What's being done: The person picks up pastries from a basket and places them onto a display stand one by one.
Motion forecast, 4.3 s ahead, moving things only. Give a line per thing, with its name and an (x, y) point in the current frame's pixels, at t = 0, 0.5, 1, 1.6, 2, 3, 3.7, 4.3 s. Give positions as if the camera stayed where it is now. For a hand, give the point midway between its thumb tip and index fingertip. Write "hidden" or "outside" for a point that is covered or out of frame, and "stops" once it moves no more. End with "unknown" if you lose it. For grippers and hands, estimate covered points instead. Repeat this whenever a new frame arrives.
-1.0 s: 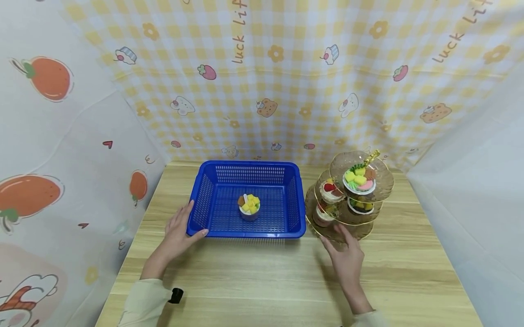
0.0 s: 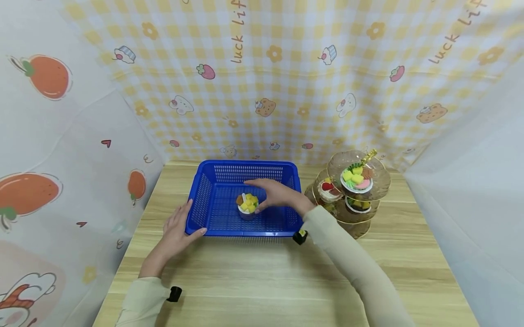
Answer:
cupcake with yellow mango topping: (247, 205) (247, 205) (247, 206) (239, 190) (242, 184) (331, 243) (356, 238) (351, 228)
right hand: (246, 198) (244, 205) (245, 206) (237, 190) (242, 185) (332, 246) (358, 240) (355, 228)

